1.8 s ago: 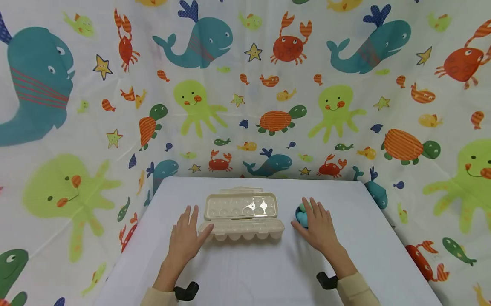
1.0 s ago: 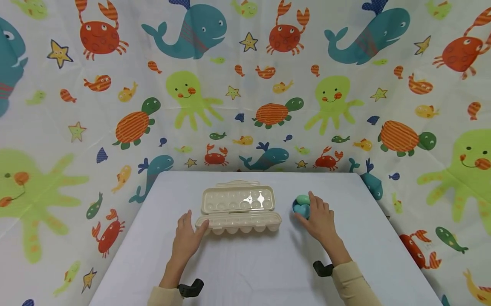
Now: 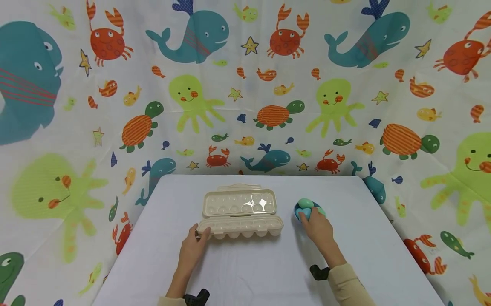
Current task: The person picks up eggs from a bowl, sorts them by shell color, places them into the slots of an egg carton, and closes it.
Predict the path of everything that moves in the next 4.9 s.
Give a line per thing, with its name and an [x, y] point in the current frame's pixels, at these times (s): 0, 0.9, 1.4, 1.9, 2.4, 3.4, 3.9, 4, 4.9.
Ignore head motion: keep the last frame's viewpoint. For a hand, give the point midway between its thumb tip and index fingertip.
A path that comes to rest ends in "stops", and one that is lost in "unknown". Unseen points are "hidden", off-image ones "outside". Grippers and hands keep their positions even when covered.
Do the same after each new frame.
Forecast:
blue egg: [307, 213] [300, 210] [299, 209] [299, 209] [292, 204] [222, 207] [205, 216] stops
right hand: [304, 214] [299, 210] [299, 210] [298, 209] [289, 203] [218, 210] [201, 218] stops

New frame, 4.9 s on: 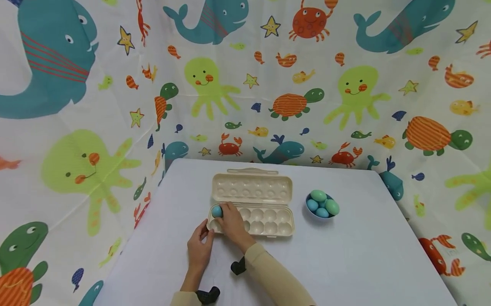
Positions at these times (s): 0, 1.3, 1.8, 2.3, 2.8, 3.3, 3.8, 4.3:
green egg: [318, 196] [318, 196] [318, 196] [317, 195] [315, 195] [315, 193] [302, 188] [263, 196]
right hand: [212, 213] [238, 198] [275, 183] [306, 184] [312, 194] [312, 193] [296, 186] [257, 196]

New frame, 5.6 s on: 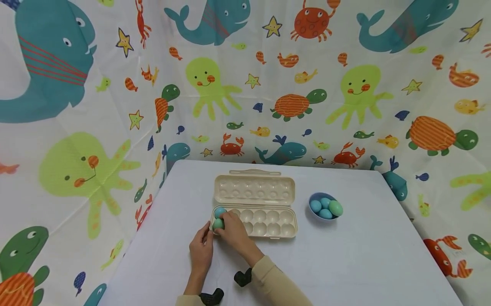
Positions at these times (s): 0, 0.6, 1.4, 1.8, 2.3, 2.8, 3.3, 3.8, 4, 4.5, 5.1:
green egg: [335, 208] [335, 208] [335, 208] [335, 208] hidden hidden hidden [316, 198] [298, 200] [241, 220] [232, 225]
right hand: [213, 226] [212, 226] [254, 205] [299, 194] [326, 203] [329, 208] [331, 208] [313, 197] [292, 198] [234, 219] [224, 226]

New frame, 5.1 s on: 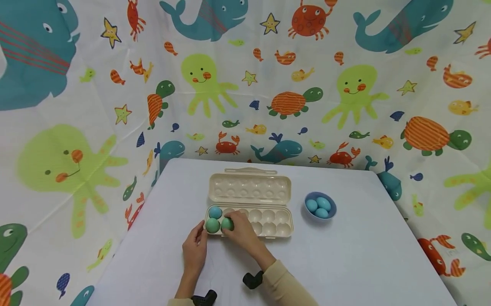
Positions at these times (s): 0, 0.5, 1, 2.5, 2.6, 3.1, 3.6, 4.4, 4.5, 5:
blue egg: [311, 205] [311, 205] [311, 205] [310, 207] [310, 206] [311, 205] [311, 201] [301, 194] [296, 193] [258, 196]
right hand: [219, 225] [219, 225] [251, 208] [307, 208] [307, 207] [307, 207] [306, 203] [297, 193] [290, 193] [252, 195]

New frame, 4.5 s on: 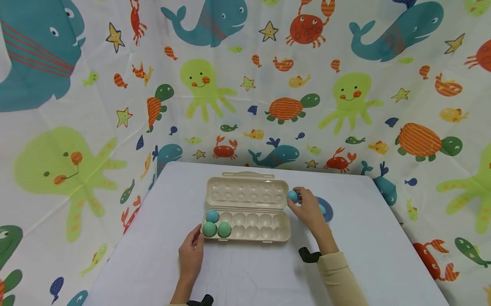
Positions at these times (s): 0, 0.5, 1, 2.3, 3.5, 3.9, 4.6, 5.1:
blue egg: [293, 196] [256, 198] [232, 209] [226, 218] stops
right hand: [288, 196] [250, 198] [225, 209] [221, 217] [263, 204] [289, 198] [313, 205] [311, 207]

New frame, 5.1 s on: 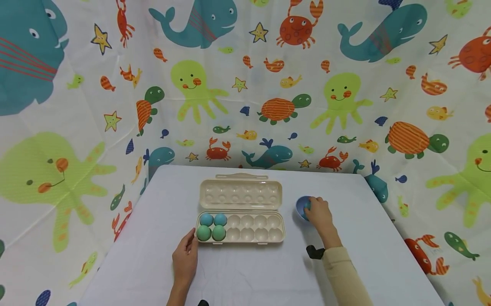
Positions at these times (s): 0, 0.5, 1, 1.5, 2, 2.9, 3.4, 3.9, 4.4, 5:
blue egg: [310, 206] [307, 206] [308, 203] [307, 199] [292, 197] [248, 211] [236, 217] [234, 220] stops
right hand: [304, 206] [302, 206] [303, 204] [302, 198] [285, 195] [240, 210] [229, 216] [227, 219] [229, 219] [256, 207]

